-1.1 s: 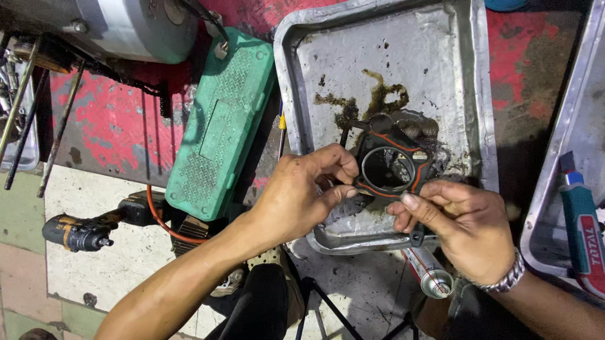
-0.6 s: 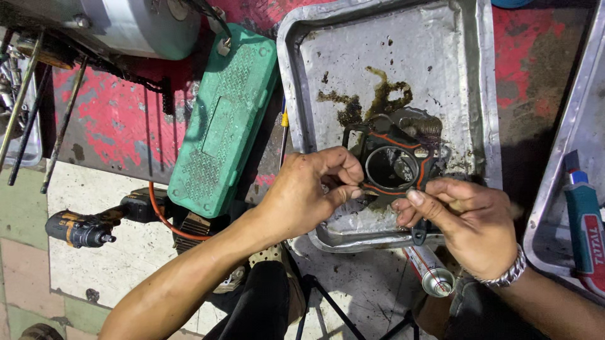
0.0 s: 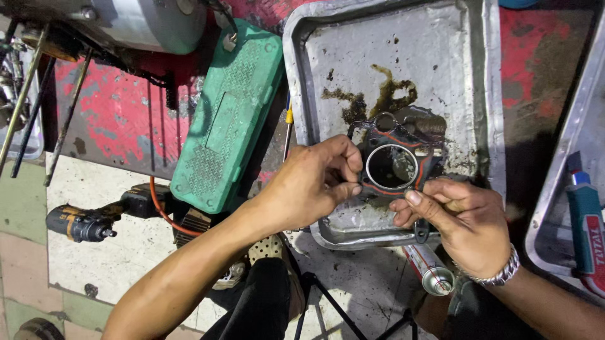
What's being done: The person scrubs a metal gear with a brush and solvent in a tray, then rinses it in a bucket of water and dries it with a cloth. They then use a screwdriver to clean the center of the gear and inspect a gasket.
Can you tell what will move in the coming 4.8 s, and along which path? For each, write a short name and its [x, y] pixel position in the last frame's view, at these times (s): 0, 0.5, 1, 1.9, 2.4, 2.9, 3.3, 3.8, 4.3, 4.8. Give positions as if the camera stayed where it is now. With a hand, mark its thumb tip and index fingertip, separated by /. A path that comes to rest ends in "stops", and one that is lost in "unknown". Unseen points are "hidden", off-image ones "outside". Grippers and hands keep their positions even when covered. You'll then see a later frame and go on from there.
black gasket with orange seal: [392, 161] [388, 163] [369, 160] [348, 163] [362, 165] [367, 161] [370, 158] [365, 153] [372, 152] [372, 148]
black-handled cleaning brush: [424, 174] [424, 174] [445, 171] [444, 162] [405, 161] [398, 158] [387, 151] [380, 148] [386, 159] [380, 157]
left hand: [356, 192]/[350, 172] [363, 190]/[348, 172] [332, 176]/[338, 172] [361, 228]/[358, 188] [377, 230]/[364, 184] [384, 230]/[353, 207] [388, 232]/[360, 210] [391, 227]/[363, 202] [391, 226]/[365, 205] [390, 222]/[367, 200]
right hand: [414, 198]/[408, 202] [403, 200]/[399, 204] [466, 208]/[435, 158] [433, 175]/[437, 157] [400, 163]/[401, 156] [384, 151]/[387, 147] [381, 149]/[379, 146] [381, 151]/[375, 141] [386, 169]/[380, 153] [402, 179]/[380, 153]

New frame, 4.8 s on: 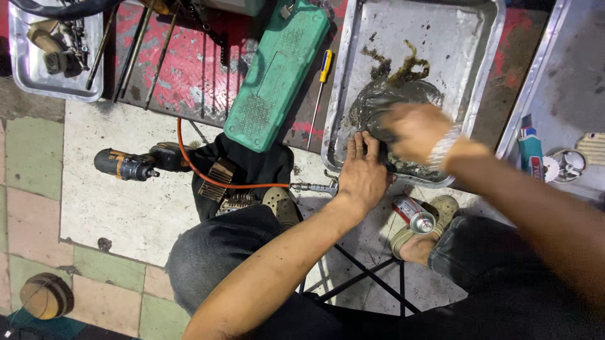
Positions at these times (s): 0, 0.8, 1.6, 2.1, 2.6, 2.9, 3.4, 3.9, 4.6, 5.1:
black gasket with orange seal: [379, 118] [382, 118] [382, 122] [379, 120] [386, 119] [383, 119] [396, 118] [410, 117] [377, 128] [380, 127]
black-handled cleaning brush: [388, 124] [404, 127] [400, 97] [385, 115] [409, 116] [395, 124] hidden hidden [431, 110] [413, 142]
left hand: [390, 178]/[371, 162] [389, 178]/[372, 162] [392, 180]/[372, 162] [392, 179]/[370, 165] [383, 174]/[369, 161] [379, 170]/[369, 147] [387, 174]/[384, 163] [407, 174]/[400, 159] [369, 178]/[361, 160] [369, 177]/[361, 161]
right hand: [404, 141]/[388, 121] [413, 156]/[404, 129] [396, 99]/[395, 94] [384, 113]/[385, 116] [394, 121]/[393, 122] [391, 124]/[388, 124] [415, 133]/[427, 129] [416, 147]/[428, 149] [423, 122]/[420, 116] [413, 144]/[410, 139]

